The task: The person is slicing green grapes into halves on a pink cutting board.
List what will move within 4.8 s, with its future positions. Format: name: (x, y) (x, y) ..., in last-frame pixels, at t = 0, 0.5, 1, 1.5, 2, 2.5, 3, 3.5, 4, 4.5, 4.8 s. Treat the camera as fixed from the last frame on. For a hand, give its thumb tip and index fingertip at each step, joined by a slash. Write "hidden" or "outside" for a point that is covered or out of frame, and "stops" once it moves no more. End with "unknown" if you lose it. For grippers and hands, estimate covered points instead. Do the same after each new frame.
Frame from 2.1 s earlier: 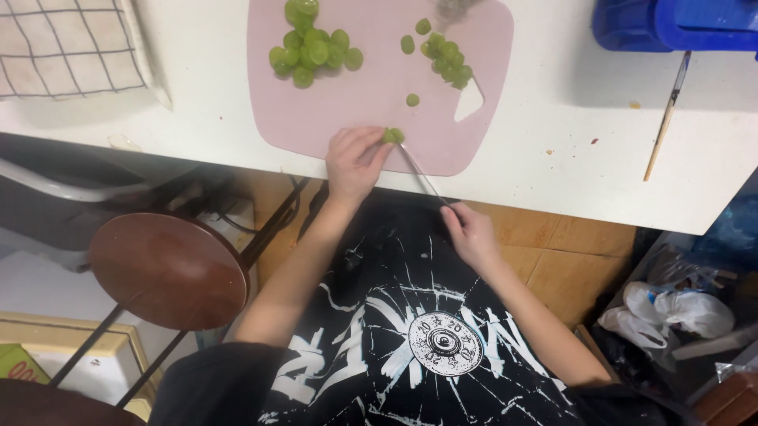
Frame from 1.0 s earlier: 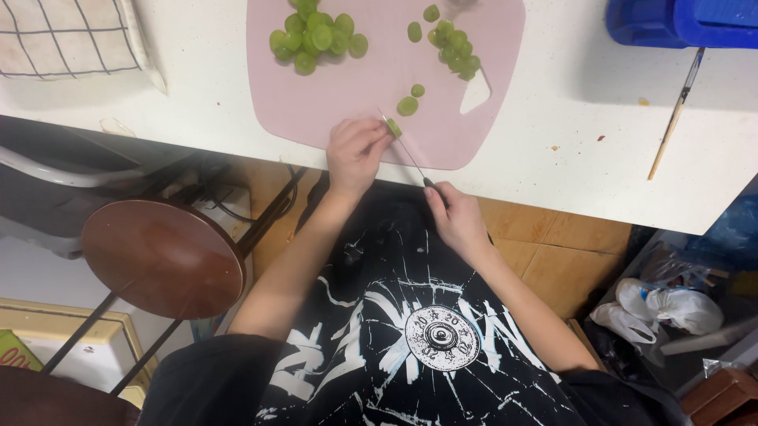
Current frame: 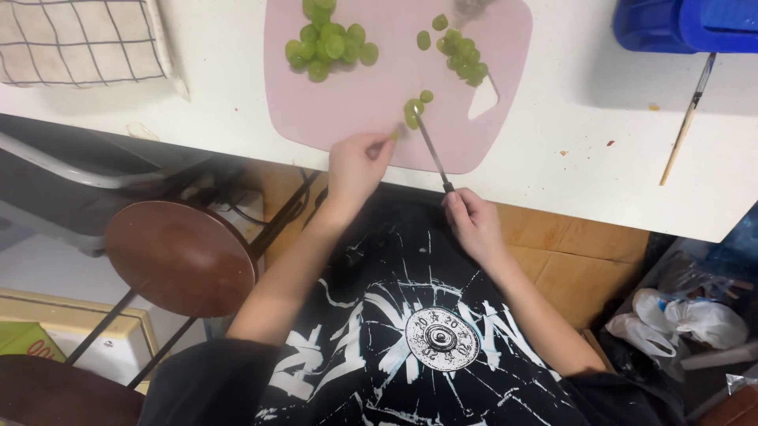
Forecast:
small black-handled knife: (439, 167) (417, 174) (421, 173) (414, 175) (415, 174) (413, 169) (411, 169) (409, 165) (424, 167) (447, 159) (474, 150)
green grape: (393, 135) (393, 140) (390, 138) (387, 139) (388, 139) (389, 140) (388, 140) (388, 136) (376, 138) hidden hidden
left hand: (391, 144)/(386, 138) (398, 148)/(394, 147) (388, 138)/(388, 146) (388, 138)/(388, 148) (388, 141)/(386, 147) (389, 142)/(386, 148) (388, 140)/(387, 147) (386, 141)/(387, 146) (369, 141)/(373, 145) (316, 72)/(320, 73) (321, 84)/(319, 88)
right hand: (450, 197)/(446, 210) (430, 197)/(430, 206) (431, 195)/(431, 197) (426, 196)/(428, 198) (428, 195)/(430, 196) (428, 190)/(430, 190) (424, 191)/(427, 193) (422, 185)/(429, 190) (436, 190)/(438, 194) (459, 188)/(455, 200) (481, 180)/(474, 192)

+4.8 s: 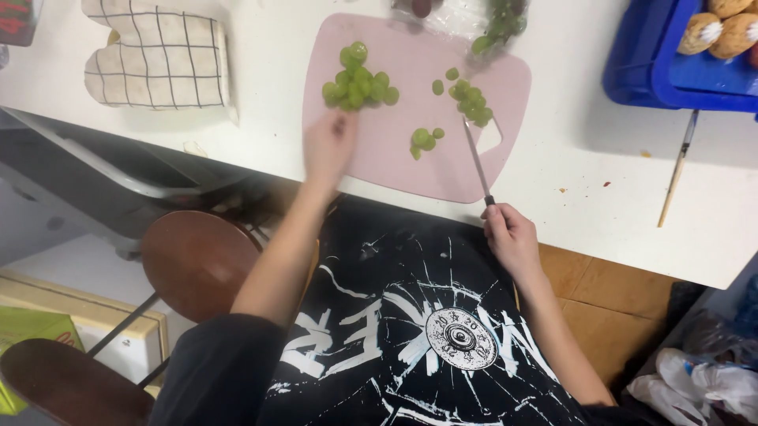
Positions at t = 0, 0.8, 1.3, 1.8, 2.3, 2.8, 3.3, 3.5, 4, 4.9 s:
small black-handled knife: (483, 181) (509, 170) (490, 174) (506, 163) (503, 171) (497, 171) (473, 193) (460, 198) (450, 200) (447, 179)
green grape slices: (423, 140) (386, 117) (387, 100) hidden hidden hidden hidden hidden hidden hidden
small green grape end piece: (416, 153) (416, 153) (464, 129) hidden hidden hidden hidden hidden hidden hidden
left hand: (354, 117)/(352, 121) (393, 123)/(388, 105) (393, 112)/(391, 87) (494, 44)/(501, 26) (517, 54)/(509, 30) (493, 48)/(484, 46) (447, 165)/(444, 146) (445, 176)/(448, 152) (440, 166)/(444, 149) (441, 163)/(440, 151)
right hand: (489, 208)/(482, 220) (512, 198)/(501, 211) (497, 193)/(496, 199) (510, 184)/(500, 196) (505, 197)/(492, 206) (500, 196)/(488, 206) (478, 217)/(466, 229) (466, 222)/(455, 233) (453, 226)/(443, 235) (449, 200)/(442, 212)

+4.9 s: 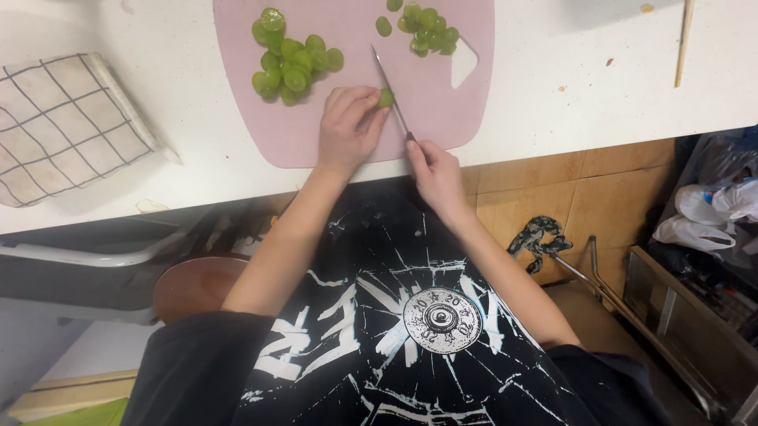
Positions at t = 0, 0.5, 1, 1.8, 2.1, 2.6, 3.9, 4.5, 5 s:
small black-handled knife: (403, 121) (421, 120) (430, 132) (415, 141) (411, 143) (407, 143) (411, 137) (402, 143) (394, 132)
right hand: (412, 146)/(410, 159) (428, 150)/(424, 168) (442, 165)/(437, 175) (425, 170)/(422, 182) (421, 170)/(419, 180) (418, 170)/(417, 178) (421, 163)/(418, 179) (413, 169)/(413, 180) (404, 156)/(406, 162)

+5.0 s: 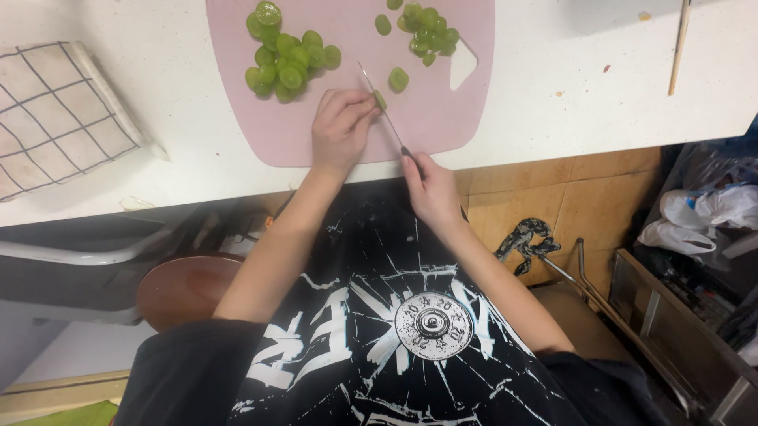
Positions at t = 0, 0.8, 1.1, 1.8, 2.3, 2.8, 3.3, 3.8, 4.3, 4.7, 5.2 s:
small black-handled knife: (396, 135) (420, 147) (418, 145) (414, 148) (406, 141) (401, 139) (396, 133) (397, 131) (396, 131) (393, 123) (396, 132)
right hand: (405, 160)/(407, 165) (432, 175)/(432, 187) (429, 172)/(426, 189) (426, 176)/(421, 190) (413, 168)/(415, 178) (410, 167)/(411, 176) (405, 162)/(408, 172) (405, 160)/(407, 170) (407, 159)/(408, 173) (402, 150)/(406, 163) (406, 159)/(405, 166)

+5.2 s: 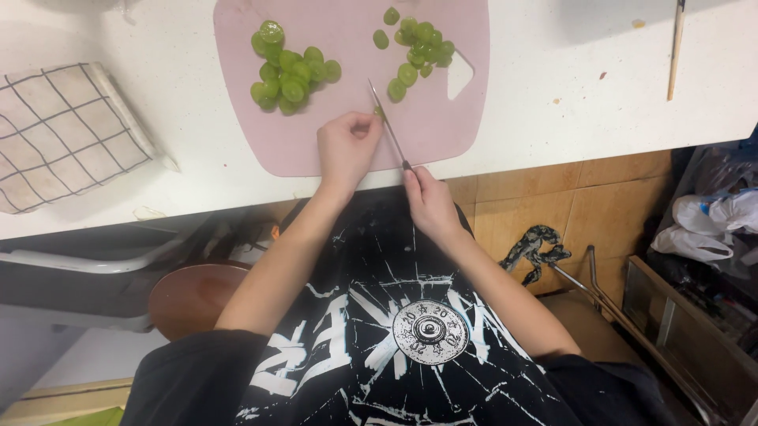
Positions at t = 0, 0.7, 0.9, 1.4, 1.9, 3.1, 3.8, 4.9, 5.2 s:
small black-handled knife: (397, 144) (417, 155) (417, 152) (418, 157) (442, 165) (454, 104) (453, 101) (451, 97) (446, 94)
green grape: (378, 111) (398, 122) (399, 123) (396, 134) (353, 119) hidden hidden hidden hidden
green grape slices: (398, 88) (398, 88) (398, 88) (398, 88) (398, 88) (356, 85) (346, 74) hidden hidden
small green grape end piece: hidden hidden hidden hidden (403, 126) (352, 142) (352, 142) (352, 142) hidden
left hand: (377, 117)/(375, 119) (371, 125)/(367, 123) (402, 143)/(386, 115) (400, 151)/(386, 130) (353, 133)/(352, 108) (365, 104)/(346, 59) (355, 83)/(335, 49) (252, 91)/(237, 77) (360, 140)/(357, 133)
right hand: (407, 170)/(407, 177) (429, 182)/(431, 188) (426, 177)/(431, 184) (430, 182)/(437, 185) (451, 185)/(458, 188) (467, 134)/(465, 151) (467, 133)/(464, 149) (463, 129)/(463, 145) (462, 127)/(461, 143)

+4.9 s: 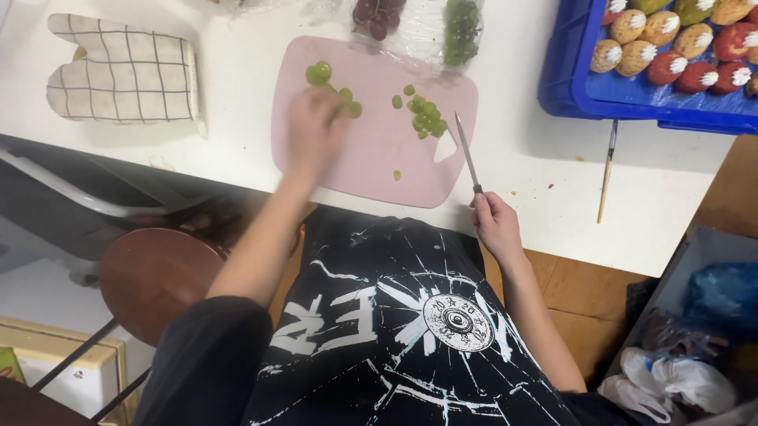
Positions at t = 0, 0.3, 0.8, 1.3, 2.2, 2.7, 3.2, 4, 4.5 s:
small black-handled knife: (473, 172) (470, 169) (474, 167) (486, 169) (481, 171) (427, 213) (422, 217) (418, 215) (414, 208)
green grape: hidden hidden hidden hidden (449, 43) (397, 179) (407, 178) stops
left hand: (345, 115)/(341, 102) (398, 181)/(398, 174) (419, 122)/(424, 110) (465, 25)/(464, 5) (460, 54)/(460, 36) (401, 187)/(398, 171) stops
right hand: (477, 195)/(472, 209) (476, 194)/(470, 207) (478, 192)/(474, 206) (488, 192)/(482, 204) (484, 195)/(477, 208) (436, 236)/(431, 252) (428, 239)/(424, 253) (421, 236)/(420, 248) (416, 228)/(414, 238)

